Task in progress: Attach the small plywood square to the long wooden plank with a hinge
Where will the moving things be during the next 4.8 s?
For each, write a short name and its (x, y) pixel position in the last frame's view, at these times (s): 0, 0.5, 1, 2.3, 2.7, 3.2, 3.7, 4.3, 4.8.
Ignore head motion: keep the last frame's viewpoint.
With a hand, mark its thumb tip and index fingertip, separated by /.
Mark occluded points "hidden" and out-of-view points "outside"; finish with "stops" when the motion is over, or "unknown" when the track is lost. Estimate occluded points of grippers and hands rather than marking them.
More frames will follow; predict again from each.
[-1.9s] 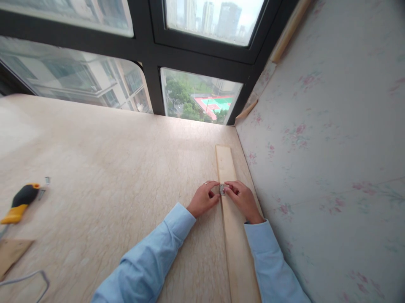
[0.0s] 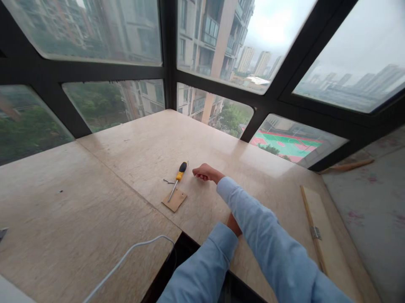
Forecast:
small metal hinge: (316, 232) (316, 232) (316, 232) (312, 232) (308, 229) (308, 231) (307, 234) stops
long wooden plank: (324, 240) (324, 240) (324, 240) (359, 293) (348, 285) (343, 279) (338, 280) (336, 283) (336, 283)
small silver screw: hidden hidden hidden hidden hidden (334, 236) (323, 234) (318, 234) (316, 234)
left hand: (252, 216)/(255, 214) (251, 215)/(254, 215) (305, 228)/(299, 225) (328, 233)/(320, 240) (322, 234)/(318, 237) (327, 239)/(321, 241) (330, 243)/(318, 240) (327, 243)/(316, 236) (322, 241)/(314, 235)
right hand: (194, 176)/(197, 175) (279, 196)/(279, 198) (355, 232)/(349, 235) (356, 242)/(356, 246) (356, 240)/(356, 245) (347, 234)/(345, 236) (332, 233)/(331, 233) (327, 235)/(324, 234) (325, 236)/(322, 235)

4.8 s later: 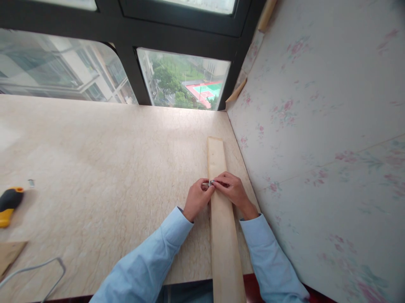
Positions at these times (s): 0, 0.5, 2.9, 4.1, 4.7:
yellow and black screwdriver: (8, 209) (8, 209) (145, 139) (248, 165) (242, 165)
small silver screw: (212, 182) (213, 181) (142, 207) (212, 180) (211, 182)
right hand: (214, 182)/(211, 182) (216, 182)/(213, 181) (100, 139)/(119, 145) (243, 169)/(242, 158) (239, 169)/(237, 160)

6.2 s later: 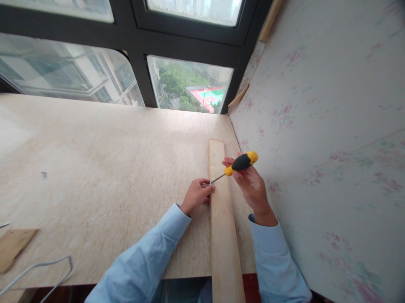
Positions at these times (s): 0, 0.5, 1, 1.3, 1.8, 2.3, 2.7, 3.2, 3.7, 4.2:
yellow and black screwdriver: (236, 167) (238, 167) (237, 169) (239, 169) (237, 170) (238, 168) (237, 169) (236, 168) (236, 168) (247, 163)
right hand: (233, 173)/(233, 158) (231, 173)/(237, 155) (232, 177)/(234, 156) (231, 174)/(236, 158) (227, 176)/(234, 161) (229, 173)/(232, 165) (227, 174)/(233, 164) (229, 175)/(231, 162) (227, 175)/(232, 165) (242, 165)/(245, 162)

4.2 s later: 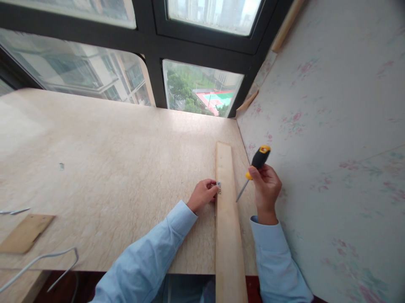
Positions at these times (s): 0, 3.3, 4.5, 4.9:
yellow and black screwdriver: (254, 167) (240, 176) stops
small silver screw: (61, 166) (187, 173) (220, 191) (220, 191)
right hand: (251, 168)/(253, 166) (189, 171)/(191, 172) (223, 191)/(220, 192) (221, 192)/(219, 192)

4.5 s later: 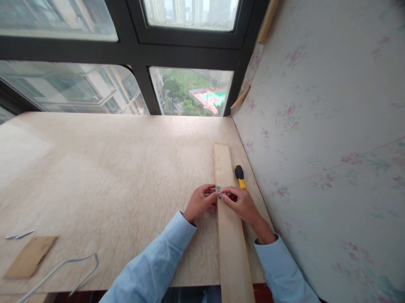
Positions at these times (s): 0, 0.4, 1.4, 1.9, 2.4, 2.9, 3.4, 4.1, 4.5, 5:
yellow and black screwdriver: (241, 179) (241, 179) (241, 179) (250, 175) (258, 183) (260, 183) (254, 183) (254, 183) (256, 179) (254, 178)
right hand: (222, 195)/(219, 196) (220, 197)/(219, 196) (243, 182)/(244, 179) (251, 179)/(248, 177) (259, 188)/(253, 176) (256, 188)/(253, 178) (248, 188)/(248, 179) (247, 188)/(248, 179) (247, 182)/(254, 175) (248, 180)/(253, 171)

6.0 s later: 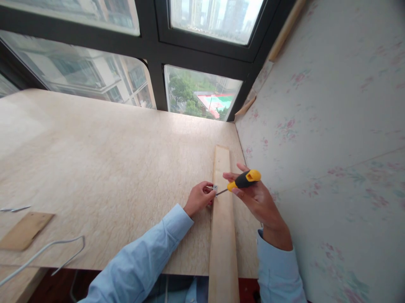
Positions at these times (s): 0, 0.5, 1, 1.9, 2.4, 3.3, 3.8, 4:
right hand: (233, 188)/(237, 167) (236, 190)/(243, 165) (235, 193)/(232, 178) (244, 191)/(244, 168) (239, 196)/(237, 168) (246, 197)/(243, 176) (242, 197)/(241, 173) (233, 198)/(242, 183)

